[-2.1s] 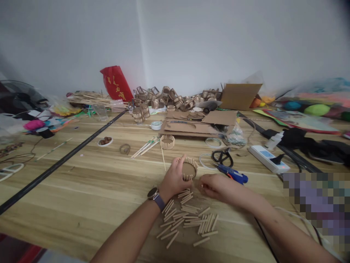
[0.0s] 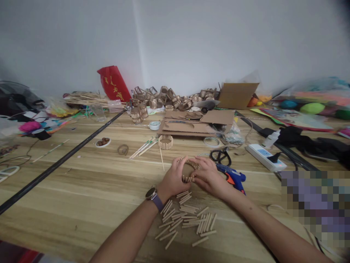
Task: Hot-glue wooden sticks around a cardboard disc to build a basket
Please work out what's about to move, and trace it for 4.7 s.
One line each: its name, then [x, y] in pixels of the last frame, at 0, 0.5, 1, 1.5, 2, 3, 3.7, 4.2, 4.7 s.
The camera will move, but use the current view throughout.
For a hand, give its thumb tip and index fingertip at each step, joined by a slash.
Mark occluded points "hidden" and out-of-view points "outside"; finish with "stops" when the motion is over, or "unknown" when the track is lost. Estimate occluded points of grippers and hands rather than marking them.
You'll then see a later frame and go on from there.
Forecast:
blue hot glue gun: [234, 175] [234, 175] [234, 175] [234, 175] [234, 175] [236, 164] [225, 177] [223, 180] [223, 180]
left hand: [189, 183]/[188, 157] [191, 188]/[188, 158] [193, 188]/[188, 157] [191, 182]/[187, 156] [191, 184]/[183, 154] [188, 181]/[184, 154] stops
right hand: [194, 178]/[191, 179] [194, 178]/[193, 179] [195, 178]/[193, 180] [193, 178]/[191, 178] [201, 172]/[197, 169] [236, 176]/[239, 178] [218, 184]/[215, 188] [216, 186]/[214, 190] [215, 187]/[214, 191]

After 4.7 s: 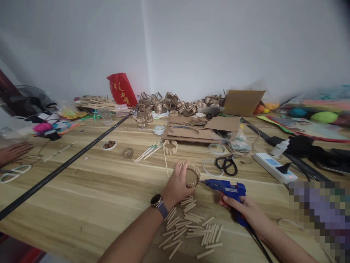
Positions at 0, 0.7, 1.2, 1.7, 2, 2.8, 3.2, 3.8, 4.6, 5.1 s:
blue hot glue gun: [230, 189] [229, 190] [229, 190] [229, 190] [228, 190] [228, 190] [228, 191] [225, 193] stops
right hand: [221, 196]/[220, 200] [220, 196]/[221, 204] [221, 196]/[220, 203] [221, 197]/[220, 204] [221, 196]/[220, 203] [220, 196]/[220, 203] [219, 196]/[220, 203] [216, 200]/[214, 198] [214, 199]/[212, 198] [213, 199]/[211, 196]

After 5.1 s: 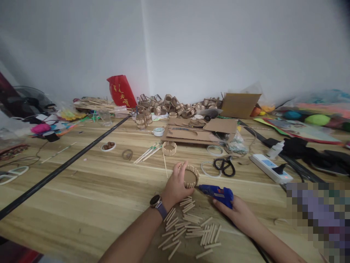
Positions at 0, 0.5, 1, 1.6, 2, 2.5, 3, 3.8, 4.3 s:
blue hot glue gun: [221, 194] [221, 194] [223, 193] [225, 192] [223, 193] [222, 193] [222, 193] [237, 183] [238, 185]
right hand: [212, 200]/[209, 196] [212, 199]/[208, 194] [214, 198]/[212, 196] [215, 198]/[219, 205] [213, 199]/[211, 198] [213, 198]/[210, 196] [212, 198]/[209, 195] [225, 184]/[226, 191] [236, 183]/[239, 176]

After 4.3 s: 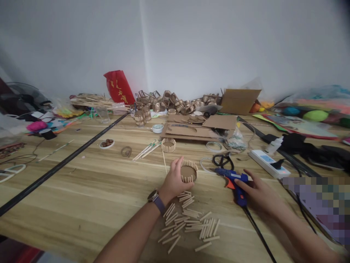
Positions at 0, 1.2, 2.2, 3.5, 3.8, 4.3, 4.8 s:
blue hot glue gun: [236, 180] [235, 180] [235, 180] [235, 180] [235, 180] [234, 181] [233, 170]
short wooden stick: hidden [188, 194] [195, 180] hidden hidden hidden hidden
left hand: [191, 184]/[183, 157] [194, 184]/[183, 156] [192, 186]/[185, 157] [196, 194]/[188, 159] [195, 190]/[187, 158] [191, 185]/[188, 158] [191, 185]/[186, 158]
right hand: [234, 178]/[238, 172] [194, 196]/[189, 198] [195, 179]/[195, 182] [195, 180]/[195, 183] [194, 181]/[193, 181] [228, 176]/[239, 188] [230, 180]/[235, 182]

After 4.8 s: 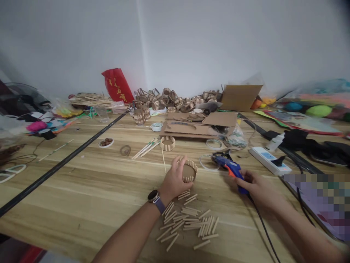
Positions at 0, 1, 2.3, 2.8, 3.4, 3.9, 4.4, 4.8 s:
blue hot glue gun: [232, 168] [221, 185] [219, 186] [233, 175] [234, 177] stops
short wooden stick: hidden hidden hidden hidden hidden [188, 193] [199, 188] [196, 181]
right hand: [229, 177]/[235, 180] [212, 192]/[208, 189] [210, 191]/[205, 187] [224, 175]/[225, 184] [235, 172]/[238, 169] [191, 198]/[190, 203] [201, 186]/[196, 190] [199, 179]/[197, 183]

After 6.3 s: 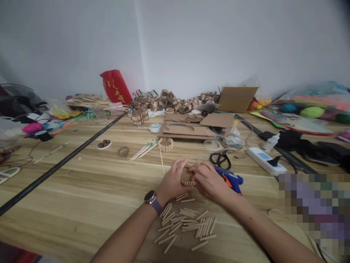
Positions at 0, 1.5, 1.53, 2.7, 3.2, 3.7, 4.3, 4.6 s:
blue hot glue gun: [231, 178] [232, 182] [231, 181] [223, 186] [220, 189] stops
right hand: [197, 179]/[193, 183] [218, 168]/[223, 177] [221, 169]/[229, 180] [214, 191]/[213, 192] [210, 194]/[205, 188] stops

